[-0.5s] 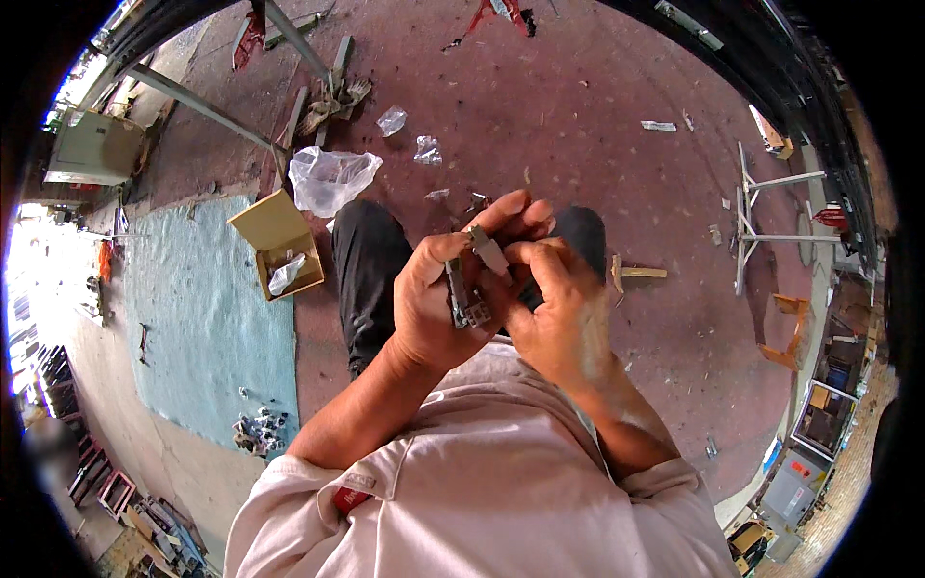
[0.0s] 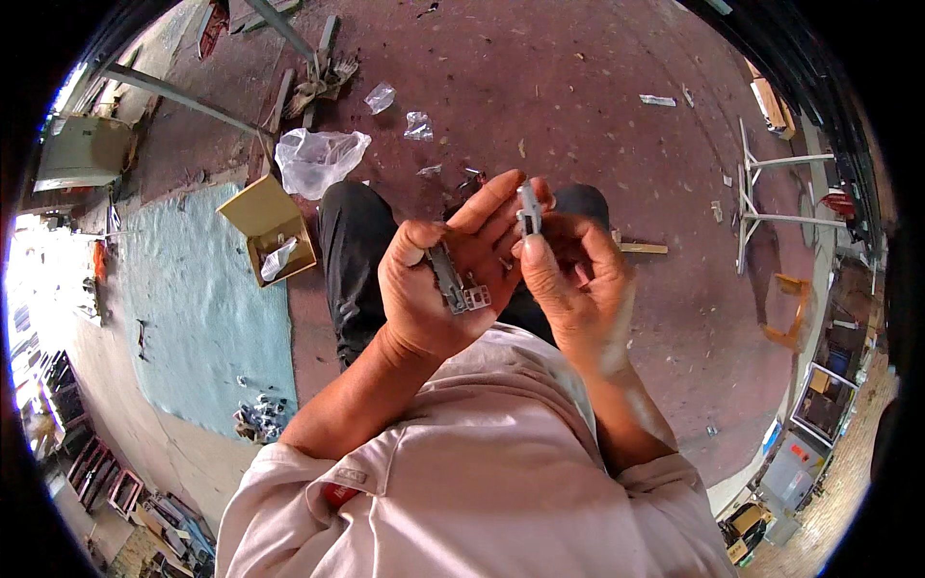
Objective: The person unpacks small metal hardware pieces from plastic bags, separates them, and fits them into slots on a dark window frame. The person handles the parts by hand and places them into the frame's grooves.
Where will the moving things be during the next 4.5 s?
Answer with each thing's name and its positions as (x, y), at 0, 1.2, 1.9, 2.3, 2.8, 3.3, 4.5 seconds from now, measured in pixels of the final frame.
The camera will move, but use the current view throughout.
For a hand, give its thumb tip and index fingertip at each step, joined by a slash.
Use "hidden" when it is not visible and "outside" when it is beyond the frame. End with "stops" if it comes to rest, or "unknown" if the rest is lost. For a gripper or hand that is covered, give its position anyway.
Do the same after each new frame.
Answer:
gray metal latch body: (530, 211) hidden hidden hidden (560, 283) (565, 273) (542, 254)
long gray metal latch body: (445, 277) (429, 269) (439, 279) (437, 275) (427, 273) hidden hidden
small slotted silver clip: (476, 298) (462, 281) (477, 276) (485, 273) (496, 270) (502, 258) (506, 280)
left hand: (435, 226)/(518, 175) (409, 221)/(480, 174) (418, 232)/(479, 197) (418, 228)/(479, 197) (420, 227)/(464, 213) (462, 251)/(477, 278) (488, 280)/(491, 290)
right hand: (529, 243)/(533, 233) (473, 292)/(491, 276) (467, 309)/(479, 284) (463, 304)/(476, 286) (506, 278)/(514, 274) (511, 268)/(518, 262) (536, 269)/(520, 250)

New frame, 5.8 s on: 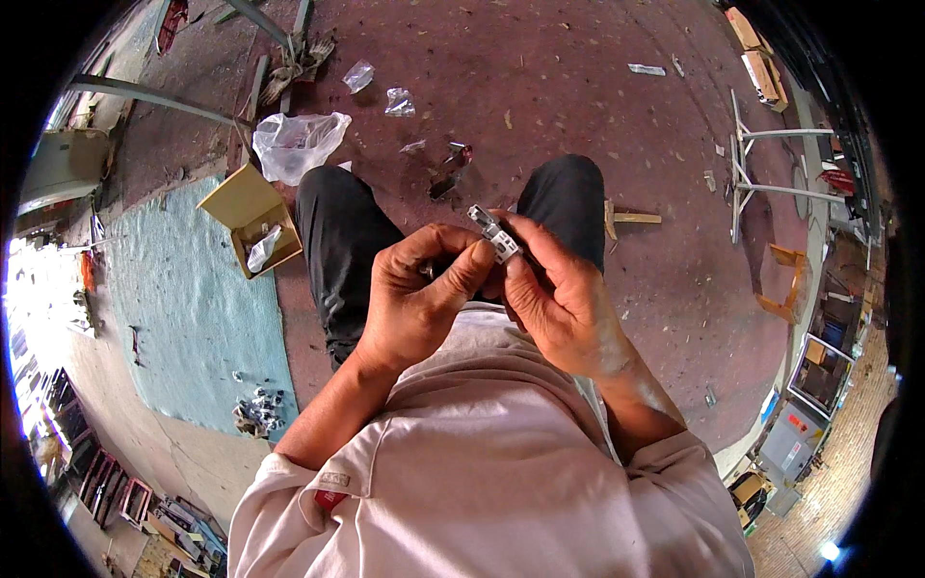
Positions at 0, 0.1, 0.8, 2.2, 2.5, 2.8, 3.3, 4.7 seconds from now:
gray metal latch body: (490, 228) (488, 228) (495, 231) (505, 243) (517, 245) (496, 248) (490, 247) (489, 252)
left hand: (484, 256)/(490, 257) (485, 255)/(490, 256) (496, 265)/(494, 261) (476, 222)/(476, 260) (476, 235)/(488, 263) (494, 260)/(497, 268) (505, 266)/(497, 261) (493, 268)/(497, 267)
right hand: (506, 264)/(494, 216) (506, 263)/(493, 217) (522, 247)/(494, 230) (523, 246)/(504, 227) (516, 249)/(500, 225) (516, 256)/(508, 216) (524, 257)/(521, 266) (535, 253)/(529, 276)

